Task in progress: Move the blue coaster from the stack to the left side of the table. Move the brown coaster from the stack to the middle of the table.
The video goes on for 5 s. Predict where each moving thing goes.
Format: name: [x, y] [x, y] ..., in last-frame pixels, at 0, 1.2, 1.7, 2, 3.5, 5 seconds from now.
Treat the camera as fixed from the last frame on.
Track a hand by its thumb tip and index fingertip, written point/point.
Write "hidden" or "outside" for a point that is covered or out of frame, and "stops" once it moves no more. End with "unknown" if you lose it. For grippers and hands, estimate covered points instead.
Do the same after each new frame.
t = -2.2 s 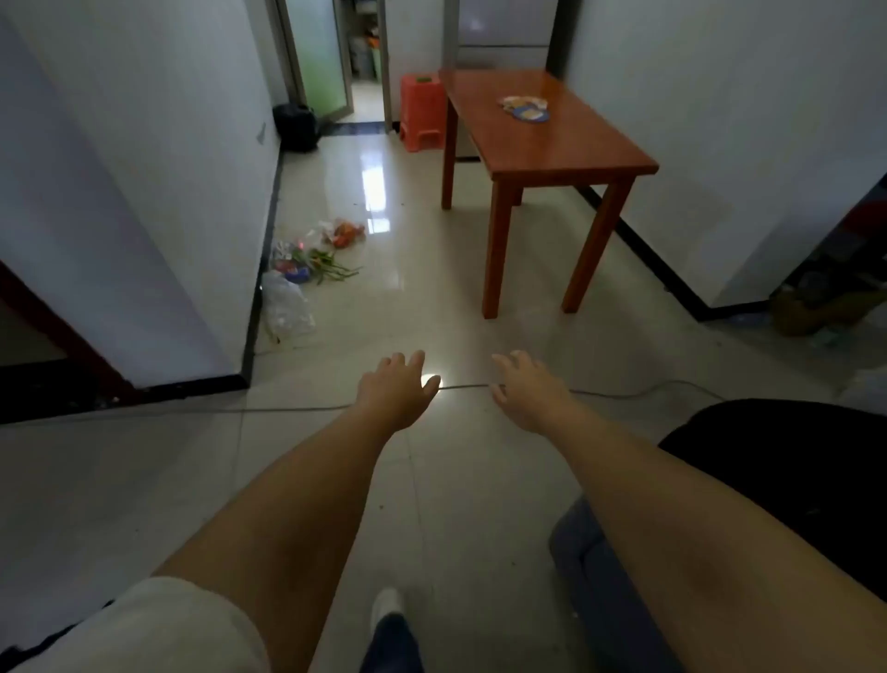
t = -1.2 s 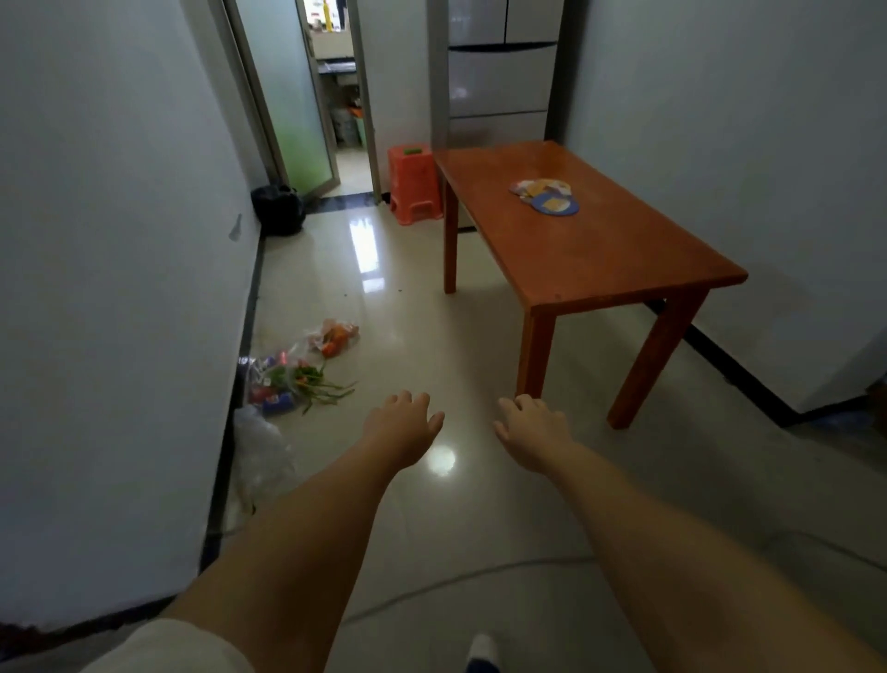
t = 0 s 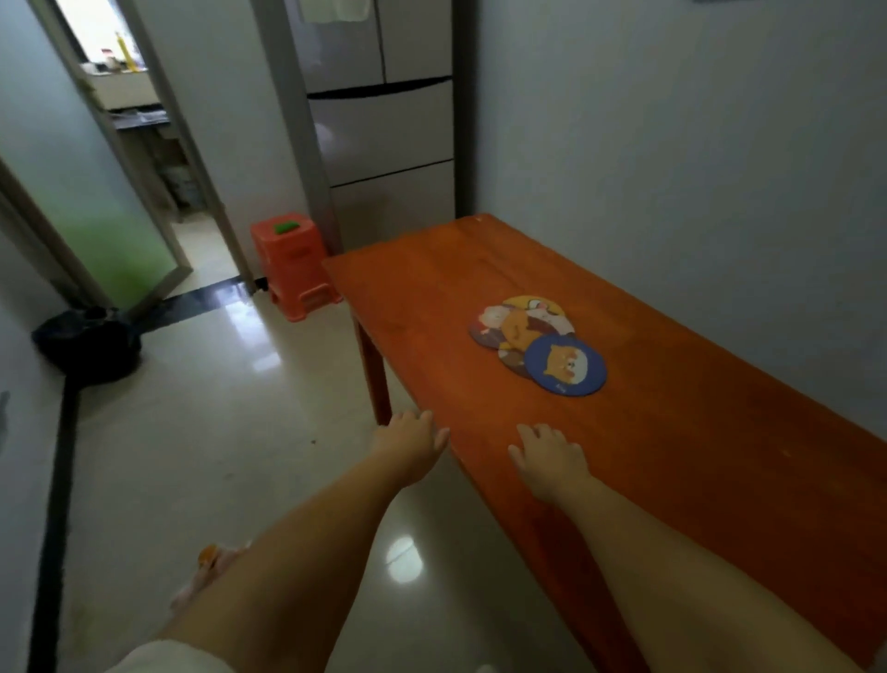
blue dog coaster: [565, 365] [559, 367] [467, 305] [403, 283] [390, 285] [390, 285]
orange, brown and white cat coaster: [536, 327] [536, 327] [536, 327] [536, 327] [530, 328] [570, 489]
left hand: [447, 429]/[428, 422] [530, 350]/[529, 341] [444, 297]/[438, 287] [389, 275]/[382, 267] [514, 311]/[515, 319] [554, 448]/[543, 443]
right hand: [511, 444]/[519, 426] [600, 395]/[593, 389] [500, 312]/[502, 309] [432, 291]/[431, 288] [565, 348]/[564, 356] [624, 545]/[629, 548]

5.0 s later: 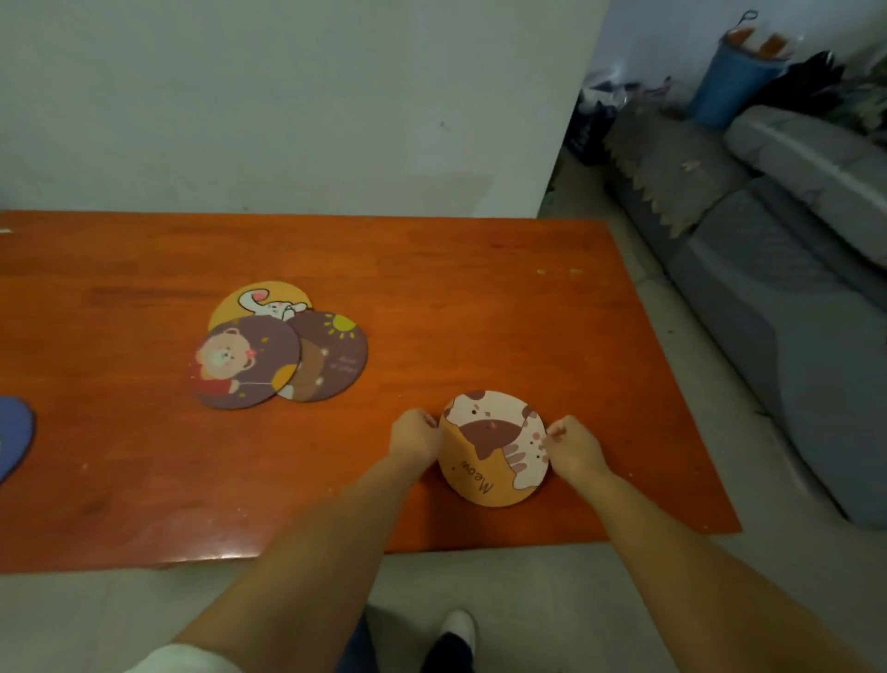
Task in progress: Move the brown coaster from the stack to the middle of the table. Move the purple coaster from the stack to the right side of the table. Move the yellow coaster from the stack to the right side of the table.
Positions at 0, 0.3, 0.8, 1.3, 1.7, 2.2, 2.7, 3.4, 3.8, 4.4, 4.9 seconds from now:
purple coaster with pink bear and balloon: [245, 362] [245, 362] [245, 362] [247, 359] [327, 339] [682, 448] [799, 386] [714, 271] [643, 318] [596, 340] [584, 324]
left hand: [437, 425]/[434, 435] [437, 426]/[422, 421] [252, 383]/[249, 389] [196, 361]/[198, 374] [282, 318]/[277, 323] [621, 402]/[615, 410] [733, 352]/[720, 357] [669, 287]/[683, 290] [620, 361]/[645, 357] [573, 385]/[585, 384] [526, 286]/[521, 290]
right hand: [547, 438]/[547, 434] [537, 432]/[547, 423] [385, 366]/[385, 364] [299, 343]/[297, 357] [381, 333]/[383, 337] [747, 462]/[755, 467] [871, 396]/[881, 402] [730, 248]/[732, 247] [636, 280]/[624, 281] [581, 314]/[591, 299] [544, 225]/[536, 224]

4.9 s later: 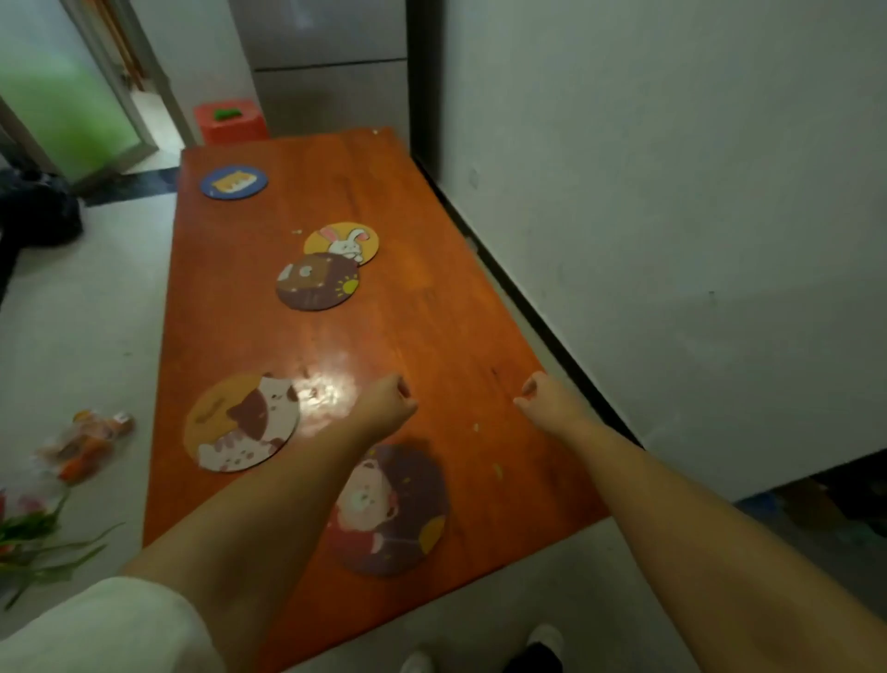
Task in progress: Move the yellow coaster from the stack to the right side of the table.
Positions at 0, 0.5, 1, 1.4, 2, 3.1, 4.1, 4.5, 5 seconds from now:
brown bear coaster with sun: [317, 280] [317, 280] [317, 280] [317, 280] [317, 280] [395, 296] [456, 342] stops
left hand: [413, 401]/[406, 398] [627, 330]/[614, 330] [568, 282]/[568, 284] [472, 239]/[468, 242] [335, 287]/[336, 290] [397, 332]/[401, 331] [427, 359]/[427, 367] [346, 280]/[340, 288] [335, 279]/[331, 292]
right hand: [512, 398]/[522, 395] [728, 328]/[734, 335] [640, 252]/[641, 259] [522, 204]/[523, 212] [345, 234]/[349, 239] [373, 277]/[379, 261] [393, 280]/[383, 282] [339, 223]/[333, 226] [329, 232]/[333, 229]

